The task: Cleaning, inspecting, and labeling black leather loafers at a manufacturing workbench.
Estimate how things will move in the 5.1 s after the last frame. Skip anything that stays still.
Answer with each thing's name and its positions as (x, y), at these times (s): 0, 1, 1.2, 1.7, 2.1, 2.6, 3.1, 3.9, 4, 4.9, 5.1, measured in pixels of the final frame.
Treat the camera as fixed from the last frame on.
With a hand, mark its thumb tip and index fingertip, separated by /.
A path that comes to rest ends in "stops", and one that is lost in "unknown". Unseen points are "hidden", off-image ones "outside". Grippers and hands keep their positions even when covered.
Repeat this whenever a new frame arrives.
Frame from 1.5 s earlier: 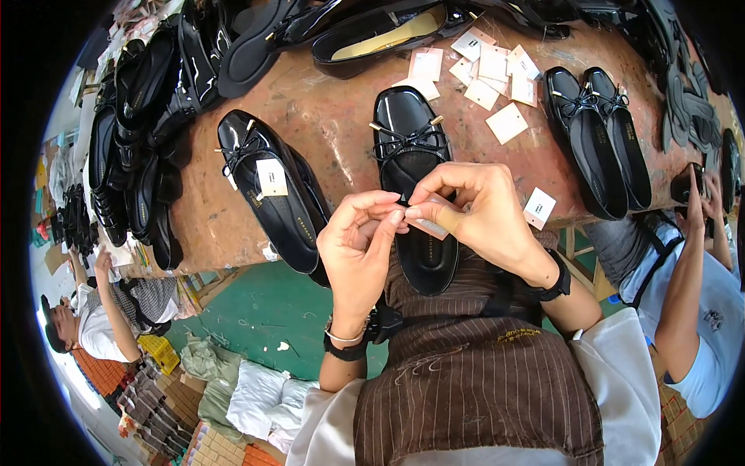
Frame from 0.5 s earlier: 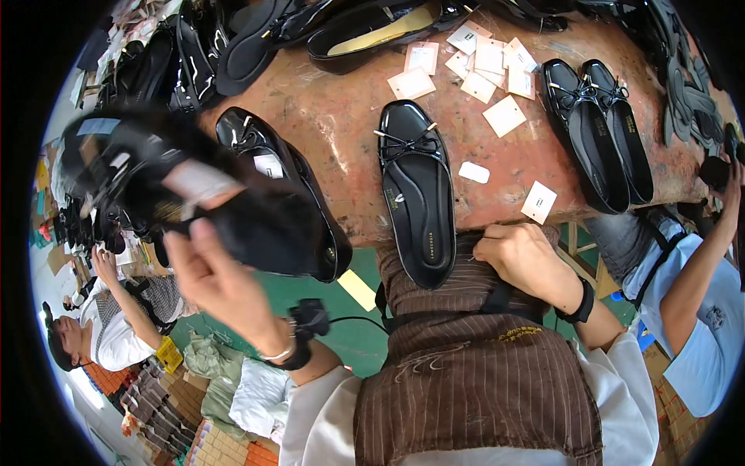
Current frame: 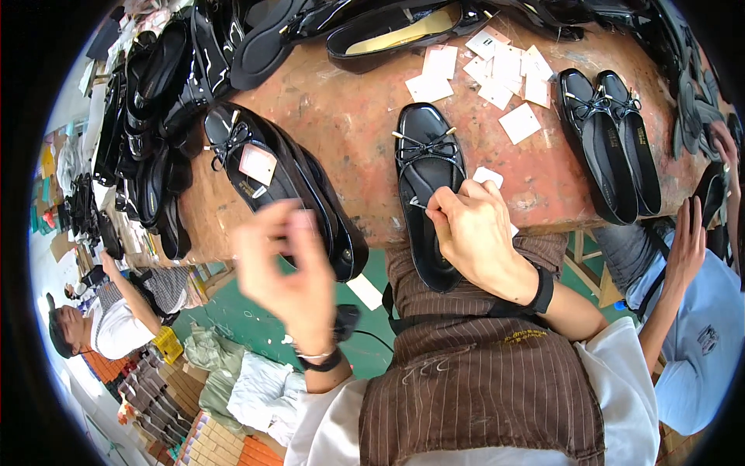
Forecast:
black patent loafer with bow: (268, 184) (268, 184) (268, 184) (268, 184) (268, 184) (268, 184) (268, 184) (268, 184) (265, 185) (219, 202) (118, 241)
black patent loafer with bow: (431, 195) (431, 195) (431, 195) (431, 195) (431, 195) (431, 195) (431, 195) (321, 162) (222, 181) (186, 204) (89, 248)
nested black loafers with white tag: (328, 216) (328, 216) (328, 216) (328, 216) (328, 216) (328, 216) (328, 216) hidden hidden (283, 211) (175, 233)
pink and white paper hang tag: hidden hidden (491, 238) (461, 232) (438, 227) (435, 217) (430, 216) (328, 174) (251, 184) hidden hidden
black patent loafer with black insole: (596, 146) (596, 146) (596, 146) (596, 146) (596, 146) (596, 146) (596, 146) (596, 146) (596, 146) (596, 146) (586, 157)
nested pair of black loafers: (631, 142) (631, 142) (631, 142) (631, 142) (631, 142) (631, 142) (631, 142) (631, 142) (631, 142) (694, 122) (598, 134)
left hand: (299, 212)/(292, 208) (403, 206)/(404, 203) (400, 205)/(402, 203) (387, 198)/(391, 191) (391, 197)/(397, 198) (403, 204)/(406, 186) (411, 205)/(403, 174) (336, 222)/(320, 245) (282, 225)/(274, 248) (230, 273)/(233, 247) (133, 300)/(139, 272)
right hand: (439, 214)/(443, 213) (454, 218)/(456, 214) (464, 226)/(460, 221) (416, 227)/(405, 198) (421, 224)/(411, 212) (422, 198)/(424, 190) (419, 197)/(422, 190) (575, 146)/(572, 143) (591, 147)/(588, 143) (668, 187)/(673, 159) (630, 201)/(637, 180)

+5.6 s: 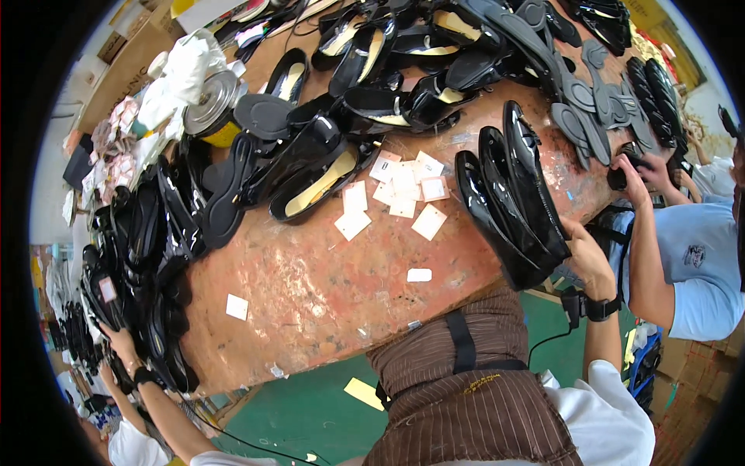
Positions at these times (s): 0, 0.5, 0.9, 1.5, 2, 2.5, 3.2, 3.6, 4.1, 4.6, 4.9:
black patent loafer with bow: (119, 277) (109, 303) (109, 303) (109, 303) (109, 303) (109, 303) hidden hidden hidden hidden hidden
black patent loafer with bow: (102, 289) (104, 332) (104, 332) (104, 332) (104, 332) (104, 332) hidden hidden hidden hidden hidden
nested black loafers with white tag: (135, 270) (116, 275) (116, 275) (116, 275) (116, 275) (116, 275) hidden hidden hidden hidden hidden
black patent loafer with black insole: (489, 221) (314, 238) (247, 313) (247, 319) (242, 327) (236, 338) (293, 302) (277, 317) (286, 351) (288, 332) (287, 316)
nested pair of black loafers: (526, 192) (381, 181) (273, 300) (270, 317) (292, 338) (292, 338) (300, 300) (284, 322) (298, 353) (318, 353) (316, 320)
white cleaning cloth: (190, 66) (190, 66) (172, 74) (175, 46) (188, 269) (201, 244) (216, 175) (230, 136) (273, 273) (321, 295) (338, 248)
left hand: (108, 336)/(89, 335) (269, 316)/(224, 285) (306, 342)/(243, 325) (292, 335)/(218, 311) (141, 334)/(137, 294) (209, 309)/(180, 278) (336, 336)/(260, 324) (267, 369)/(267, 329) (242, 379)/(277, 325) (243, 373)/(279, 322) (331, 347)/(275, 326)
right hand: (548, 244)/(536, 215) (442, 267)/(425, 240) (163, 80)/(178, 50) (167, 42)/(159, 37) (151, 237)/(130, 219) (191, 244)/(140, 209) (197, 81)/(188, 83) (198, 159)/(166, 172) (303, 312)/(270, 320) (355, 317)/(317, 325) (359, 275)/(328, 275)

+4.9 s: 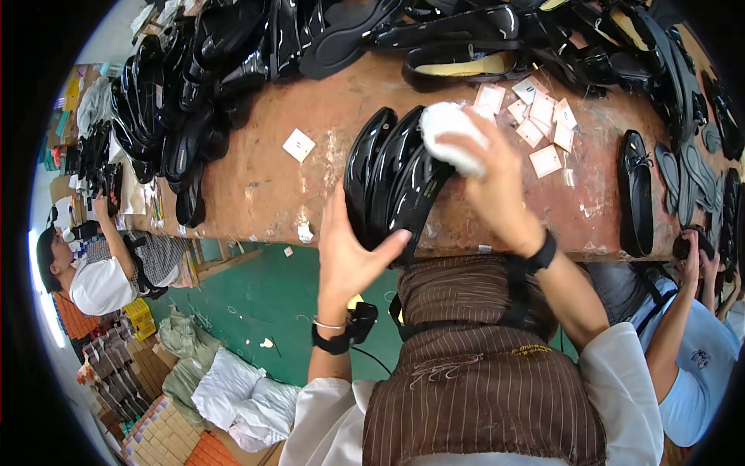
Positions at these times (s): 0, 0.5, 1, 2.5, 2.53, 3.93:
nested pair of black loafers: (410, 186) (392, 143) (308, 182) (121, 93) (138, 87) hidden
white cleaning cloth: (454, 136) (409, 197) (374, 310) (461, 192) (460, 192) (669, 282)
left hand: (394, 230)/(342, 182) (388, 221)/(359, 178) (335, 221)/(370, 195) (119, 103)/(105, 119) (131, 106)/(116, 120) (609, 214)/(608, 195)
right hand: (470, 169)/(445, 149) (443, 223)/(407, 221) (427, 332)/(389, 350) (503, 210)/(470, 177) (504, 213)/(467, 178) (676, 297)/(687, 276)

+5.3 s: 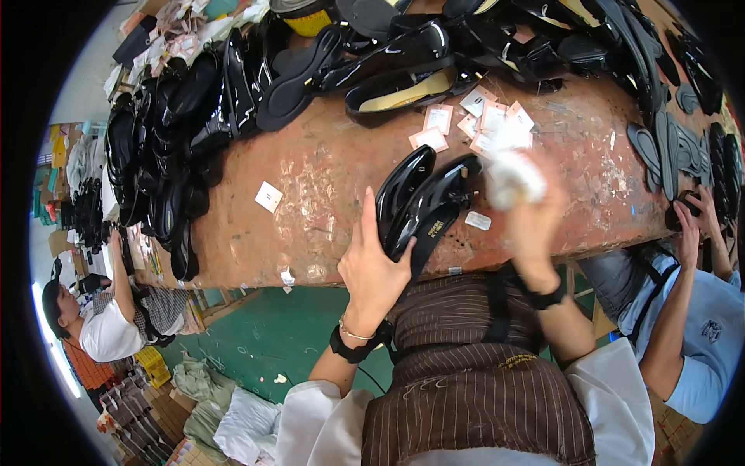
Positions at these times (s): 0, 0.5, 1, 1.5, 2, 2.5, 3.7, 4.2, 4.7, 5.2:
white cleaning cloth: (513, 178) (370, 286) (332, 217) outside stops
nested pair of glossy black loafers: (421, 210) (324, 175) (157, 214) (107, 174) hidden hidden hidden hidden hidden hidden
black loafer with yellow lining: (384, 58) (384, 58) (384, 58) (384, 58) (326, 140) (359, 208) (362, 174) (366, 201) stops
black loafer with yellow lining: outside outside outside outside outside outside outside outside (476, 7) (551, 6)
left hand: (410, 249)/(363, 195) (339, 254)/(357, 233) (174, 241)/(172, 222) (106, 185)/(85, 193) (331, 172)/(324, 147) (347, 240)/(341, 210) (364, 198)/(362, 170) (355, 233)/(351, 208) (363, 235)/(362, 211) (365, 230)/(361, 207)
right hand: (499, 189)/(496, 167) (396, 307)/(364, 321) (339, 201)/(291, 207) (396, 23)/(387, 4) (389, 213)/(382, 195) (646, 152)/(651, 145) (586, 83)/(594, 69) (580, 95)/(584, 79) (497, 34)/(484, 17) (542, 27)/(541, 18)

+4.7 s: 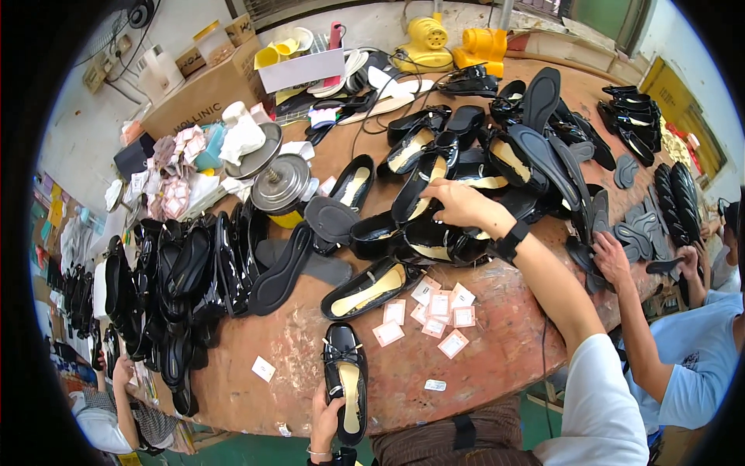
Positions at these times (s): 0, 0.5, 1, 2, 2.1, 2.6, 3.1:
black loafer with yellow lining: (346, 382) (345, 380) (339, 383) (425, 400) stops
black loafer with yellow lining: (421, 186) (484, 178) stops
black padded insole: (281, 269) (281, 269) (281, 269) (221, 264) (252, 277) (412, 323) (554, 162)
dark grey padded insole: (332, 219) (332, 219) (330, 212) (502, 305) (431, 317) (415, 302) (572, 163)
flat grey insole: (317, 266) (317, 266) (317, 266) (223, 195) (279, 191) (465, 245) (541, 117)
left hand: (344, 399)/(341, 378) (345, 395)/(339, 375) (346, 396)/(337, 373) (246, 259)/(234, 254) (267, 271)/(263, 257) (403, 327)/(382, 287) (322, 375)/(295, 356)
right hand: (440, 213)/(428, 196) (474, 210)/(474, 198) (348, 198)/(340, 195) (532, 317)/(516, 308) (478, 339)/(478, 332) (446, 339)/(450, 297) (589, 179)/(607, 184)

